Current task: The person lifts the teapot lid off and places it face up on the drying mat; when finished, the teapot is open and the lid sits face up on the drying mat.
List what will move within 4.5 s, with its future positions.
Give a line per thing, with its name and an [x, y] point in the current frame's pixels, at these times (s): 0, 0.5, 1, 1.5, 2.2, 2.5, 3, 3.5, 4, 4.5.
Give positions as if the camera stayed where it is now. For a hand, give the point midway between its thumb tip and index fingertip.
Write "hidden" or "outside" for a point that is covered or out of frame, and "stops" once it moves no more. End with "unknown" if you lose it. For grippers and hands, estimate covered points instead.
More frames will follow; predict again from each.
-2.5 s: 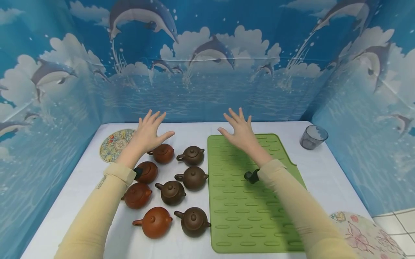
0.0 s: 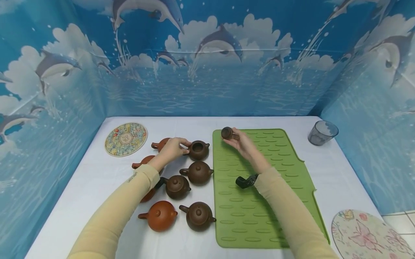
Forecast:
small dark brown teapot lid: [227, 133] [236, 141] stops
dark brown teapot lid: [199, 169] [199, 169] [199, 169] [199, 169] [199, 169] [199, 169] [198, 168] [198, 169] [201, 161] [232, 151]
left hand: [197, 148] [197, 148] [197, 148] [196, 147] [194, 166] stops
right hand: [236, 129] [245, 136] [246, 139] [248, 138] [219, 152] [209, 161] [203, 167] [202, 167] [209, 158] [240, 147]

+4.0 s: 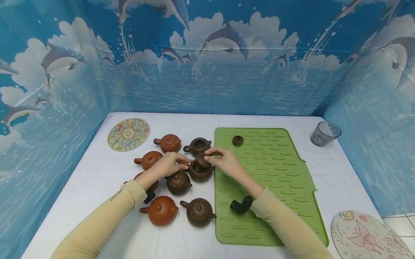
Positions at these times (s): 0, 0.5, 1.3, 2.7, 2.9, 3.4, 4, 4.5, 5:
dark brown teapot lid: [203, 159] [234, 150] [240, 153] [236, 153] stops
dark brown teapot lid: [199, 209] [199, 209] [199, 209] [199, 209] [199, 209] [199, 209] [199, 208] [199, 208] [206, 201]
left hand: [196, 165] [196, 165] [196, 165] [192, 163] [192, 174] [197, 200] [197, 204] stops
right hand: [211, 156] [242, 146] [248, 147] [248, 149] [241, 155] [214, 190] [203, 208] [201, 210] [212, 197]

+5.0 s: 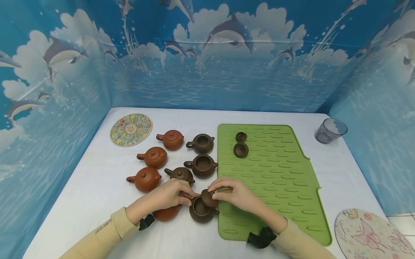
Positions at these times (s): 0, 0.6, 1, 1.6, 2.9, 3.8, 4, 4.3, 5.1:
dark brown teapot lid: [209, 198] [234, 176] [242, 168] [244, 172] hidden [246, 172] stops
dark brown teapot lid: [180, 174] [180, 174] [180, 174] [180, 174] [180, 174] [180, 175] [180, 175] [180, 175] [187, 168]
left hand: [200, 201] [201, 201] [201, 201] [202, 201] [180, 166] [179, 172] stops
right hand: [216, 194] [241, 172] [251, 165] [252, 166] [213, 162] [185, 173] [185, 174] [185, 175] [196, 165]

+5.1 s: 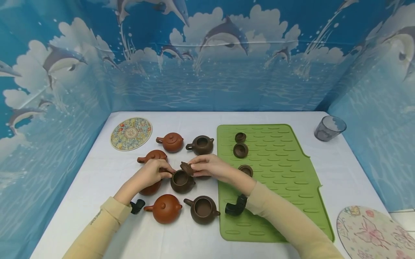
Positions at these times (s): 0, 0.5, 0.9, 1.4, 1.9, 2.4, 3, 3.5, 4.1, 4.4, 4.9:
dark brown teapot lid: [186, 169] [197, 171] [225, 154] [259, 137] [260, 140] [258, 138] stops
left hand: [180, 175] [180, 175] [180, 175] [180, 175] [180, 175] [179, 174] [175, 179] [168, 205] [162, 206] stops
right hand: [196, 166] [206, 167] [234, 152] [271, 133] [269, 135] [269, 134] [266, 138] [216, 172] [174, 205] [168, 208] [169, 208]

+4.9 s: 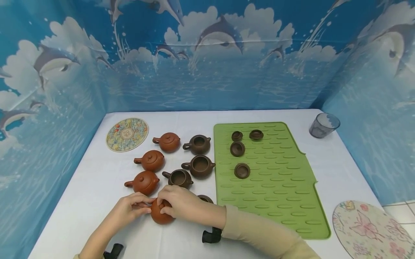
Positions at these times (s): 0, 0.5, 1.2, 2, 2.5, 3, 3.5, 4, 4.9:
red clay teapot lid: [162, 206] [164, 201] [233, 156] [260, 150] stops
left hand: [160, 206] [159, 206] [159, 206] [160, 206] [160, 205] [157, 199] [139, 176] [141, 181] [141, 181]
right hand: [167, 208] [173, 198] [241, 152] [270, 143] [267, 143] [268, 139] [220, 145] [160, 171] [147, 182]

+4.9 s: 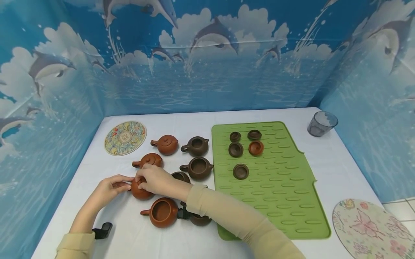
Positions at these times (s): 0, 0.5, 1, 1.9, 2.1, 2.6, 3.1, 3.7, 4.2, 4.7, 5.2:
red clay teapot lid: [140, 182] [137, 182] [169, 175] [259, 160] [263, 164] [261, 170] stops
left hand: [139, 184] [138, 186] [140, 184] [140, 184] [140, 184] [140, 184] [140, 183] [139, 157] [147, 158] stops
right hand: [145, 185] [144, 179] [177, 169] [269, 155] [272, 157] [269, 164] [269, 161] [220, 148] [164, 152] [154, 158] [152, 159]

